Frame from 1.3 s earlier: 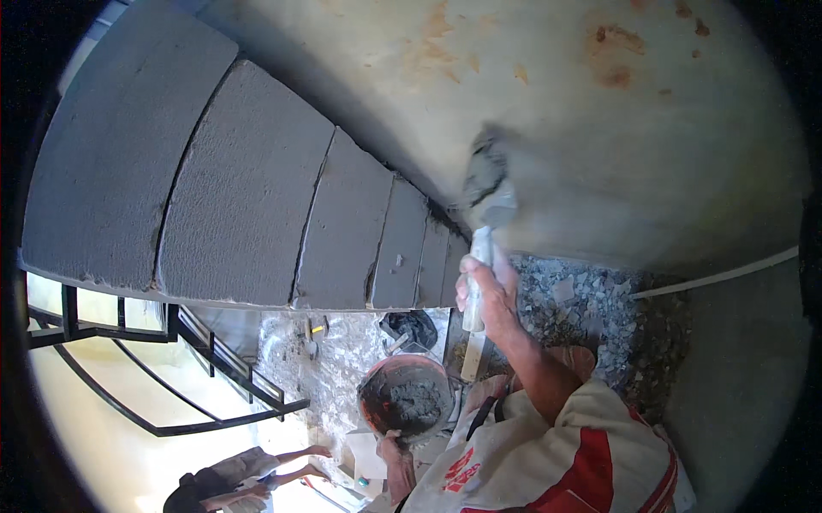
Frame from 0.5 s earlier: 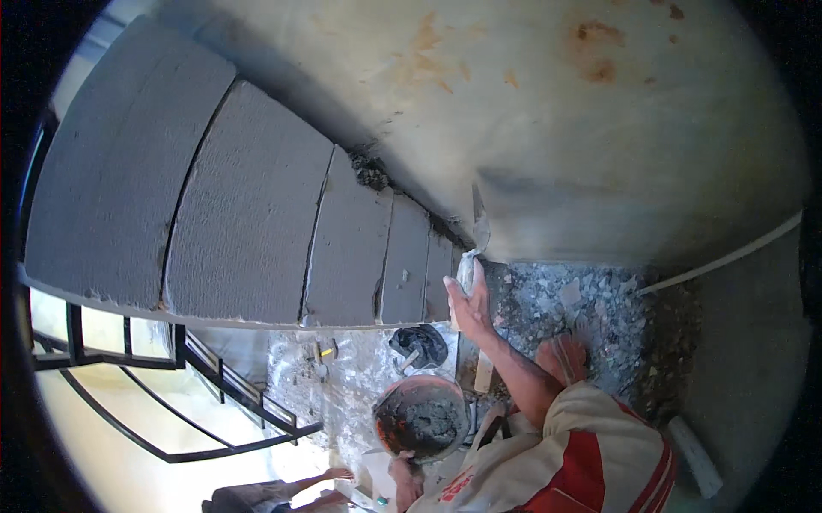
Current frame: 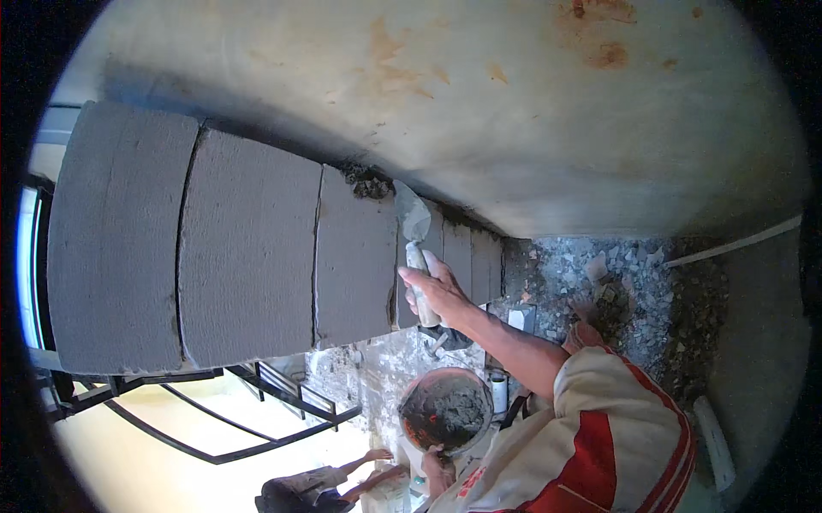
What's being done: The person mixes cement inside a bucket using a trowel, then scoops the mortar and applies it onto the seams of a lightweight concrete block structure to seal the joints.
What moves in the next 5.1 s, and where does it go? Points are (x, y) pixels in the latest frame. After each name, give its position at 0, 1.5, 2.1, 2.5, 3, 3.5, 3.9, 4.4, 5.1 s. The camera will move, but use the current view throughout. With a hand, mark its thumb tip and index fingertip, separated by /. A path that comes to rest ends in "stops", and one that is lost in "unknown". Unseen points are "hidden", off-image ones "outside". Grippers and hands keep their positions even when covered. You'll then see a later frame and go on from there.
steel trowel with pale handle: (414, 241) (478, 245) (423, 248) (498, 247) (521, 346) (512, 376) (504, 383) (467, 325) (406, 195)
orange plastic mortar bucket: (446, 412) (458, 405) (452, 413) (462, 406) (484, 376) (492, 364) (481, 362) (457, 391) (451, 405)
left hand: (441, 448)/(437, 446) (449, 440)/(444, 437) (441, 447)/(435, 440) (452, 443)/(446, 443) (470, 419)/(468, 417) (483, 413)/(475, 404) (471, 413)/(468, 407) (452, 430)/(443, 426) (444, 445)/(434, 439)
right hand: (403, 272)/(410, 271) (466, 287)/(470, 281) (416, 285)/(434, 258) (485, 296)/(498, 271) (534, 366)/(535, 343) (524, 389)/(535, 380) (523, 390)/(527, 387) (500, 357)/(478, 347) (412, 237)/(427, 210)

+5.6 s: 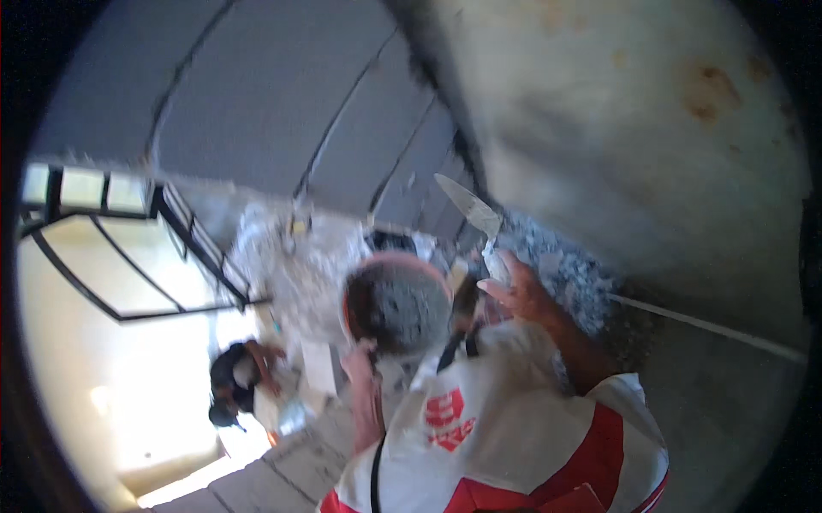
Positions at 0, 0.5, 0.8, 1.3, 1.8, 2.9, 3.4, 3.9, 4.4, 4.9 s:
steel trowel with pale handle: (491, 240) (459, 297) (439, 315) (426, 323) (442, 319) (463, 154) (452, 121) (389, 41) (388, 8) (572, 99)
orange plastic mortar bucket: (396, 305) (419, 301) (416, 299) (414, 294) (404, 293) (397, 317) (408, 301) (411, 328) (418, 339) (409, 326)
left hand: (371, 341)/(369, 341) (392, 341)/(390, 341) (395, 346)/(395, 343) (388, 342)/(388, 334) (378, 340)/(373, 329) (370, 352)/(365, 348) (381, 342)/(373, 330) (400, 368)/(389, 357) (407, 375)/(395, 367) (388, 364)/(381, 354)
right hand: (490, 283)/(498, 253) (465, 321)/(468, 310) (447, 332)/(455, 322) (439, 342)/(445, 335) (467, 342)/(452, 331) (424, 187)/(457, 156) (432, 159)/(438, 154) (339, 52)/(339, 73) (364, 29)/(334, 63) (519, 113)/(516, 111)

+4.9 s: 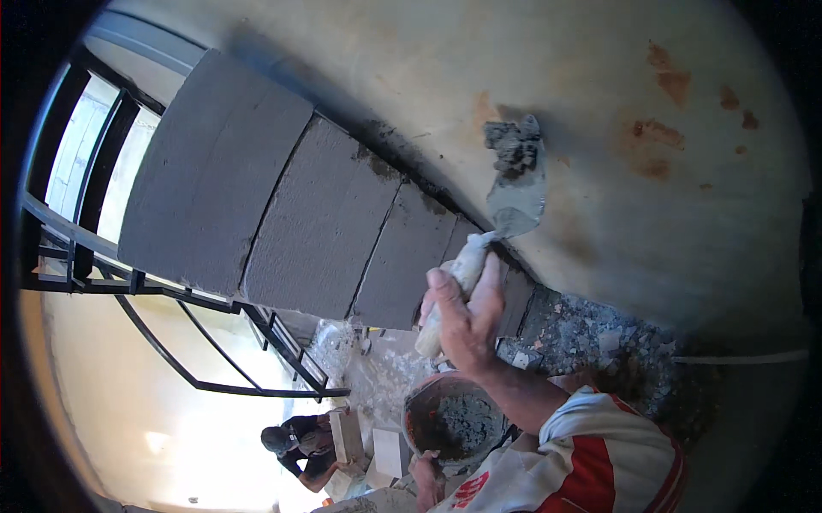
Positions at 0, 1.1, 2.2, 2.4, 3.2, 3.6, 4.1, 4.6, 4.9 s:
steel trowel with pale handle: (491, 236) (453, 223) (375, 231) (363, 236) (409, 200) (462, 331) (467, 388) (471, 423) (490, 421)
orange plastic mortar bucket: (455, 421) (446, 420) (439, 416) (438, 414) (447, 410) (444, 407) (438, 411) (441, 421) (447, 426)
left hand: (435, 452)/(429, 444) (423, 455)/(419, 448) (418, 447)/(409, 436) (416, 446)/(409, 437) (424, 438)/(425, 440) (423, 441)/(421, 439) (425, 443)/(425, 442) (428, 454)/(426, 446) (440, 458)/(439, 453)
right hand: (439, 271)/(452, 260) (435, 260)/(464, 239) (351, 242)/(361, 252) (348, 245)/(354, 252) (406, 238)/(428, 214) (461, 373)/(468, 350) (475, 413)/(483, 397) (487, 440)/(490, 427) (504, 433)/(506, 418)

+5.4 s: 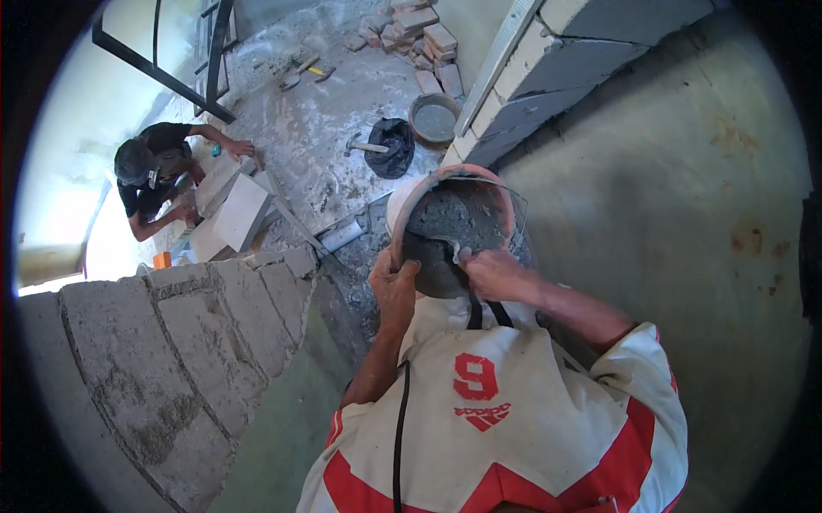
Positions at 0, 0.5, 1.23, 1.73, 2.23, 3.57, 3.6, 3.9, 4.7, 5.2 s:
steel trowel with pale handle: (457, 255) (460, 250) (447, 249) (461, 246) (427, 233) (725, 82) (715, 90) (662, 150) (480, 232) (454, 240)
orange plastic mortar bucket: (452, 231) (451, 231) (448, 223) (460, 206) (386, 209) (392, 227) (390, 230) (414, 221) (449, 207) (454, 218)
left hand: (411, 265)/(410, 254) (407, 271)/(401, 250) (400, 267)/(392, 242) (415, 258)/(409, 241) (354, 258)/(351, 246) (365, 246)/(361, 243) (362, 250)/(358, 247) (368, 255)/(362, 245) (406, 246)/(397, 222) (399, 251)/(395, 231)
right hand: (477, 278)/(474, 261) (467, 271)/(472, 266) (457, 267)/(452, 261) (477, 267)/(459, 256) (454, 257)/(427, 244) (705, 54)/(728, 75) (695, 63)/(713, 80) (635, 147)/(650, 147) (477, 248)/(476, 250) (461, 261)/(459, 261)

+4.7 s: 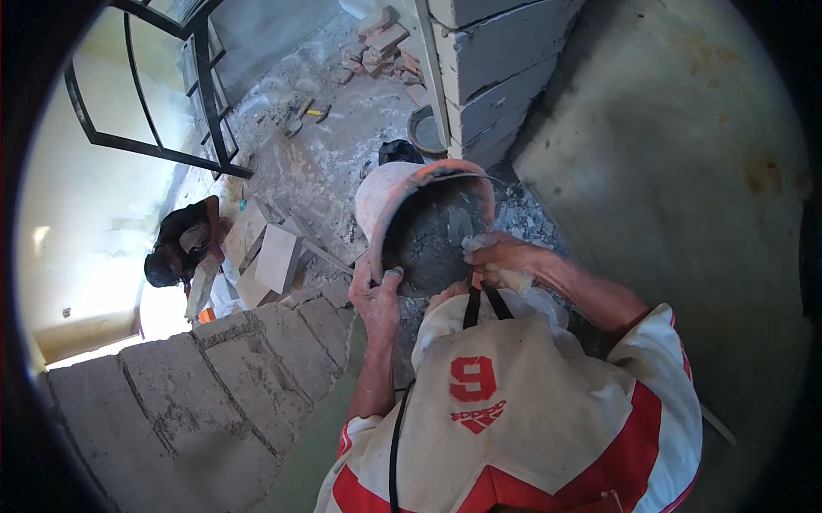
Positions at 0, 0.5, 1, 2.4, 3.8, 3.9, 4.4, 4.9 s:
steel trowel with pale handle: (469, 242) (439, 258) (467, 248) (624, 114) (526, 226) (525, 227) (515, 247) (525, 233)
orange plastic mortar bucket: (428, 227) (438, 235) (414, 218) (427, 220) (500, 220) (506, 221) (507, 227) (486, 211)
left hand: (393, 272)/(383, 252) (392, 277)/(386, 259) (378, 267)/(368, 246) (384, 255)/(380, 247) (464, 256)/(462, 245) (468, 256)/(466, 245) (462, 264)/(464, 246) (444, 250)/(441, 234)
right hand: (468, 260)/(470, 261) (448, 277)/(450, 276) (497, 266)/(464, 269) (592, 123)/(605, 118) (527, 250)/(529, 243) (526, 248)/(525, 243) (527, 259)/(518, 263) (544, 245)/(516, 252)

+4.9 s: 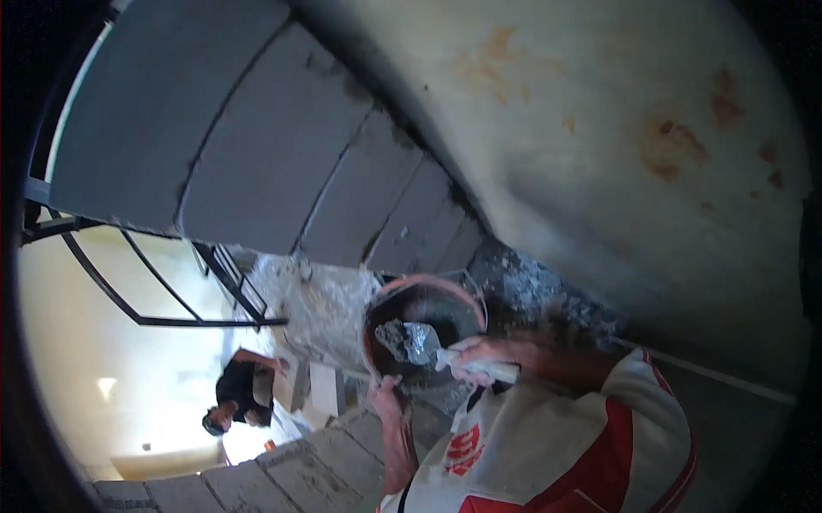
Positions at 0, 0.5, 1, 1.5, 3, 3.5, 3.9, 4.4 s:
steel trowel with pale handle: (441, 354) (500, 204) (412, 145) (494, 262) (450, 344) (470, 318) (484, 314) (491, 320)
orange plastic mortar bucket: (424, 333) (410, 338) (410, 347) (418, 334) (440, 316) (441, 312) (450, 314) (450, 314)
left hand: (395, 378)/(391, 367) (385, 375)/(378, 371) (384, 379)/(379, 373) (386, 375)/(380, 368) (407, 361)/(400, 347) (409, 356)/(402, 345) (419, 356)/(415, 342) (422, 357)/(411, 336)
right hand: (456, 361)/(442, 369) (490, 274)/(467, 224) (380, 182)/(406, 151) (476, 300)/(485, 276) (467, 353)/(454, 360) (473, 351)/(470, 336) (490, 343)/(492, 326) (500, 348)/(501, 339)

